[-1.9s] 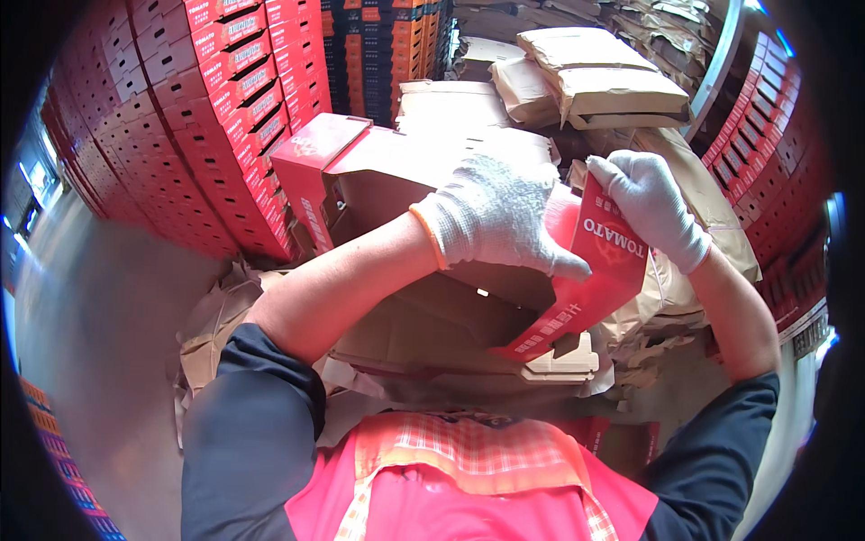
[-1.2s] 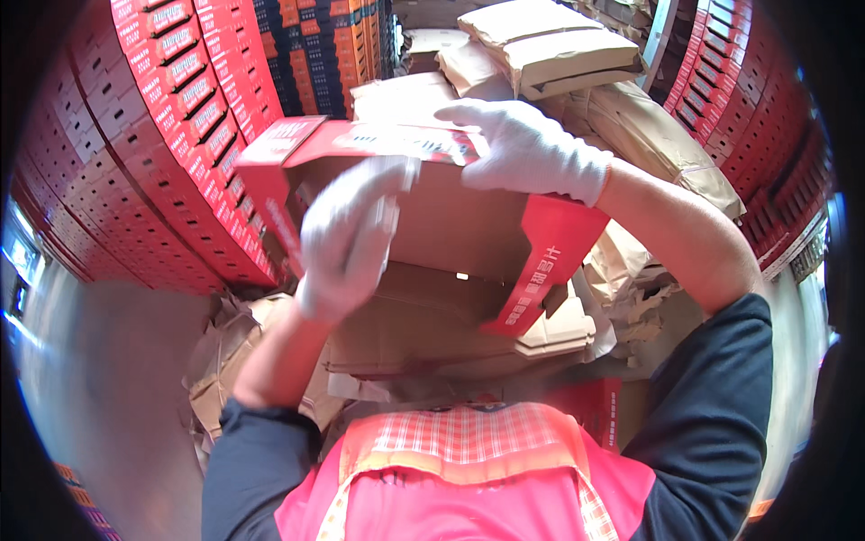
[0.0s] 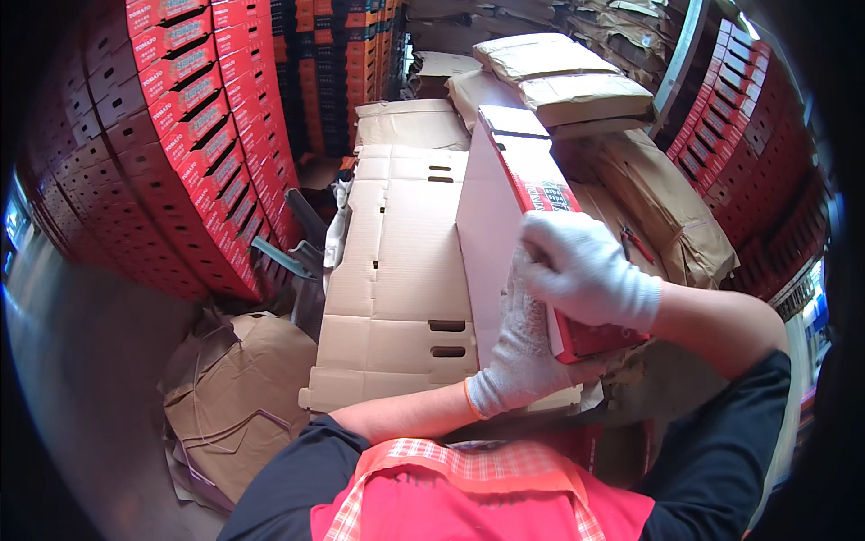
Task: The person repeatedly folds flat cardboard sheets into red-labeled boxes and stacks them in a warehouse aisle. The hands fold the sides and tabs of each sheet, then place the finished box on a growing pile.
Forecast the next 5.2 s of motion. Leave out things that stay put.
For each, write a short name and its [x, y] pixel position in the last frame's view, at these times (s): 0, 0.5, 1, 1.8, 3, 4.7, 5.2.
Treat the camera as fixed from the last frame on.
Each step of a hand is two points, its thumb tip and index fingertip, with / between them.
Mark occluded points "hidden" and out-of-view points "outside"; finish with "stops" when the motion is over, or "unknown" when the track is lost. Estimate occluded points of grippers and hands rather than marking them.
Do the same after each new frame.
red cardboard tomato box: [530, 230] [407, 299] [581, 332] [640, 450] [614, 470] stops
red cardboard tomato box: [426, 257] [426, 257] [426, 257] [426, 257] [458, 261] [490, 290] [536, 290]
left hand: [599, 372]/[554, 263] [334, 371]/[315, 331] [483, 464]/[508, 448] [550, 483]/[559, 480] [331, 281]/[333, 280] [356, 350]/[350, 324] [403, 348]/[415, 335]
right hand: [528, 264]/[535, 256] [385, 335]/[379, 274] [517, 423]/[531, 381] [581, 482]/[609, 468] [529, 304]/[558, 289] [510, 343]/[502, 311] [580, 235]/[556, 192]

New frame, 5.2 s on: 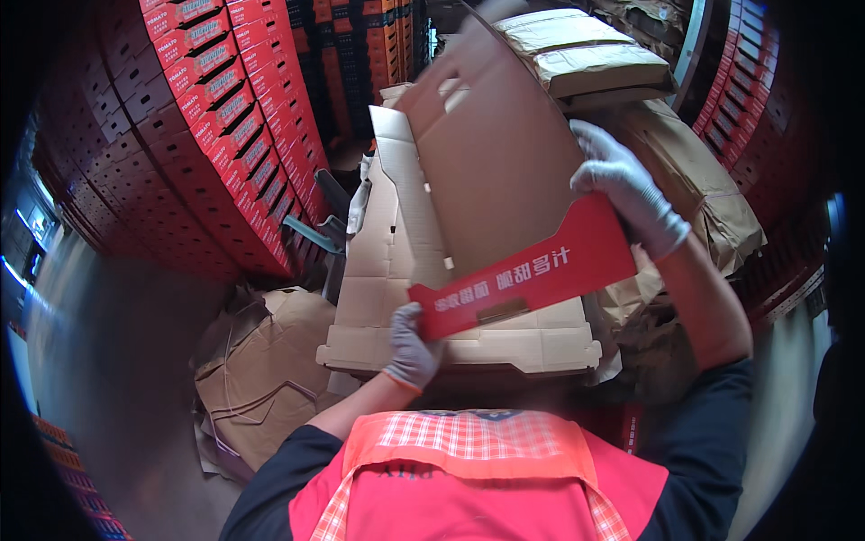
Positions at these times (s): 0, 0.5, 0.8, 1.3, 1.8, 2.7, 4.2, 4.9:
red cardboard tomato box: [493, 203] [432, 214] [436, 239] [438, 242] [469, 203] [530, 178] [474, 261] [472, 278]
left hand: [417, 307]/[430, 295] [531, 328]/[502, 230] [559, 277]/[530, 196] [564, 268]/[531, 171] [393, 395]/[373, 256] [611, 289]/[518, 165] [387, 310]/[408, 285] [361, 358]/[387, 341]
right hand: [575, 182]/[551, 144] [495, 139]/[511, 138] [576, 159]/[582, 148] [528, 156]/[538, 168] [566, 156]/[564, 135] [558, 209]/[571, 189] [544, 343]/[529, 298] [574, 368]/[553, 338]

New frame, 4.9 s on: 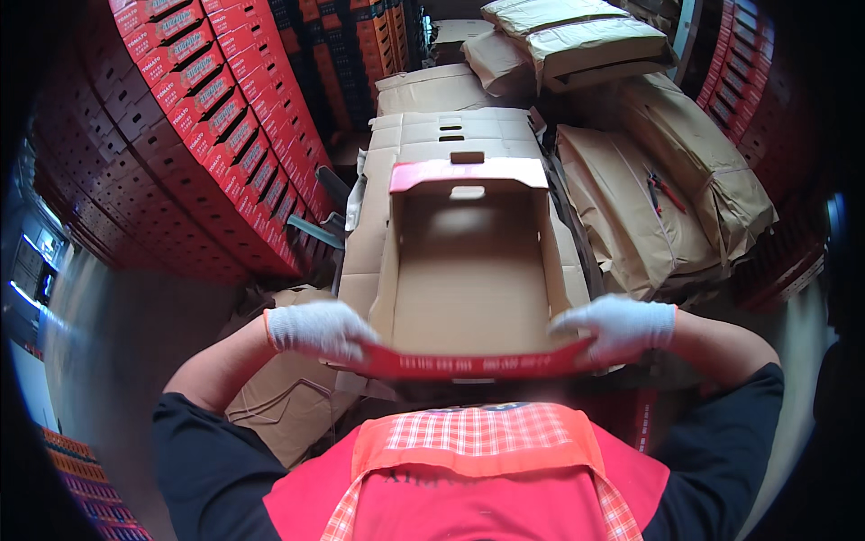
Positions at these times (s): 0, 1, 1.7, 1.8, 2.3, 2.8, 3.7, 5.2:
red cardboard tomato box: [470, 270] [415, 253] [416, 235] [423, 240] [462, 194] [552, 206] [399, 231] [686, 427]
left hand: [359, 358]/[386, 340] [505, 375]/[503, 322] [565, 255]/[513, 174] [564, 253]/[523, 157] [282, 341]/[288, 251] [612, 297]/[631, 192] [401, 284]/[378, 236] [608, 453]/[618, 449]
right hand: [578, 361]/[556, 330] [473, 122]/[483, 96] [533, 140]/[549, 146] [525, 145]/[542, 157] [572, 137]/[564, 137] [667, 134]/[652, 122] [371, 181]/[367, 166] [636, 462]/[669, 448]

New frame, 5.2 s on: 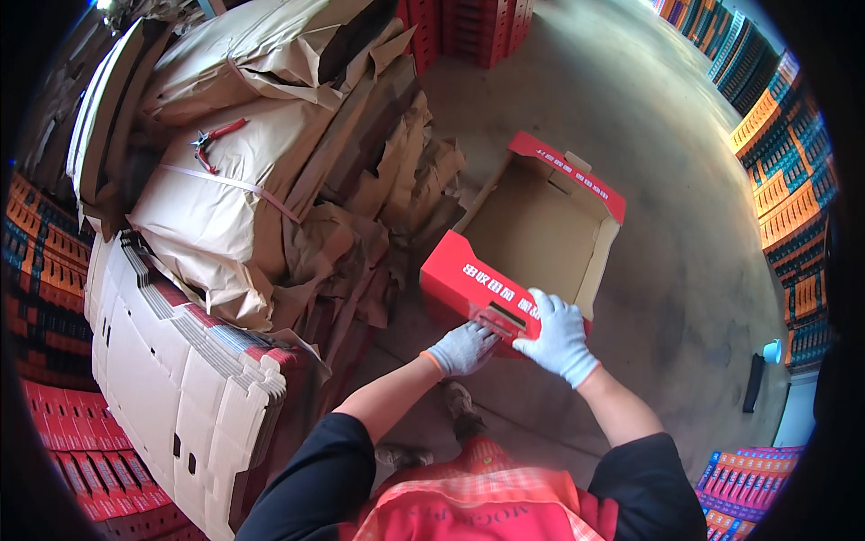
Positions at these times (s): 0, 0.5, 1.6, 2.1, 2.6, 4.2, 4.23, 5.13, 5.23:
red cardboard tomato box: [530, 243] [516, 254] [257, 533] stops
red cardboard tomato box: [176, 372] [176, 372] [207, 352] [207, 376] [201, 378] [163, 409] [164, 411] [176, 397] [172, 388]
left hand: [489, 351]/[495, 334] [504, 398]/[521, 372] [159, 480]/[161, 466] [181, 509]/[162, 498] [183, 510]/[179, 511] [126, 503]/[78, 467] [122, 497]/[76, 459] unknown
right hand: [516, 342]/[533, 289] [521, 337]/[527, 289] [191, 333]/[206, 325] [164, 329]/[137, 330] [173, 442]/[165, 436] [60, 441]/[54, 420] [59, 438]/[51, 416] [86, 464]/[66, 439] [81, 458]/[56, 419]

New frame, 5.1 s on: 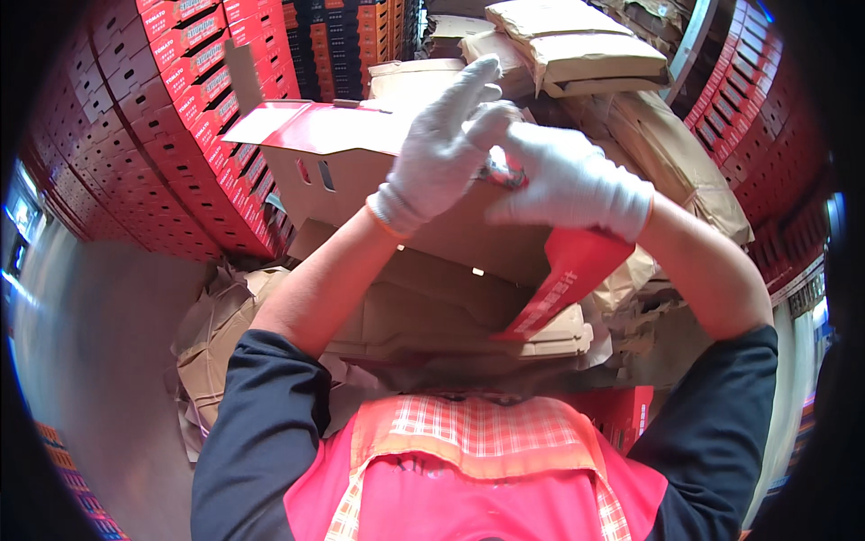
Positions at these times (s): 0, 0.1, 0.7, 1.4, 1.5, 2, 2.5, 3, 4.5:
red cardboard tomato box: [432, 223] [443, 219] [535, 177] [523, 141] [520, 141] [437, 152] [465, 242] [479, 261] [458, 223]
left hand: [524, 156]/[487, 70] [479, 244]/[470, 131] [575, 268]/[579, 177] [613, 271]/[557, 169] [611, 271]/[560, 177] [540, 343]/[532, 284] [347, 290]/[379, 270] [383, 395]/[418, 338] [589, 249]/[533, 195]
right hand: [505, 179]/[497, 134] [512, 171]/[501, 115] [575, 212]/[562, 205] [530, 178]/[542, 164] [495, 173]/[499, 155] [457, 164]/[467, 149] [542, 319]/[517, 287] [561, 359]/[549, 326] [560, 142]/[575, 120]

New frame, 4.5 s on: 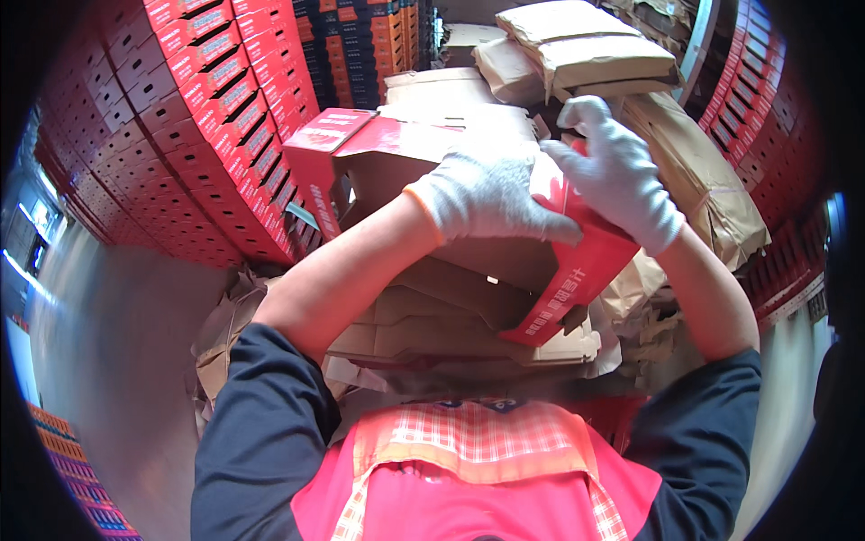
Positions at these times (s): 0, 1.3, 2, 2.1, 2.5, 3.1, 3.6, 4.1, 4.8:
red cardboard tomato box: [453, 230] [464, 206] [582, 184] [575, 178] [525, 203] [445, 236] [444, 225] [686, 335] [705, 435]
left hand: [580, 253]/[528, 200] [368, 321]/[380, 203] [634, 310]/[576, 178] [634, 313]/[587, 194] [529, 291]/[495, 206] [445, 350]/[446, 288] [442, 346]/[440, 291] [499, 427]/[525, 428] [612, 465]/[623, 461]
right hand: [552, 147]/[568, 124] [563, 241]/[558, 246] [598, 216]/[609, 208] [590, 205]/[599, 201] [417, 161]/[415, 152] [459, 146]/[457, 149] [489, 334]/[466, 280] [601, 435]/[641, 385] [640, 468]/[673, 450]

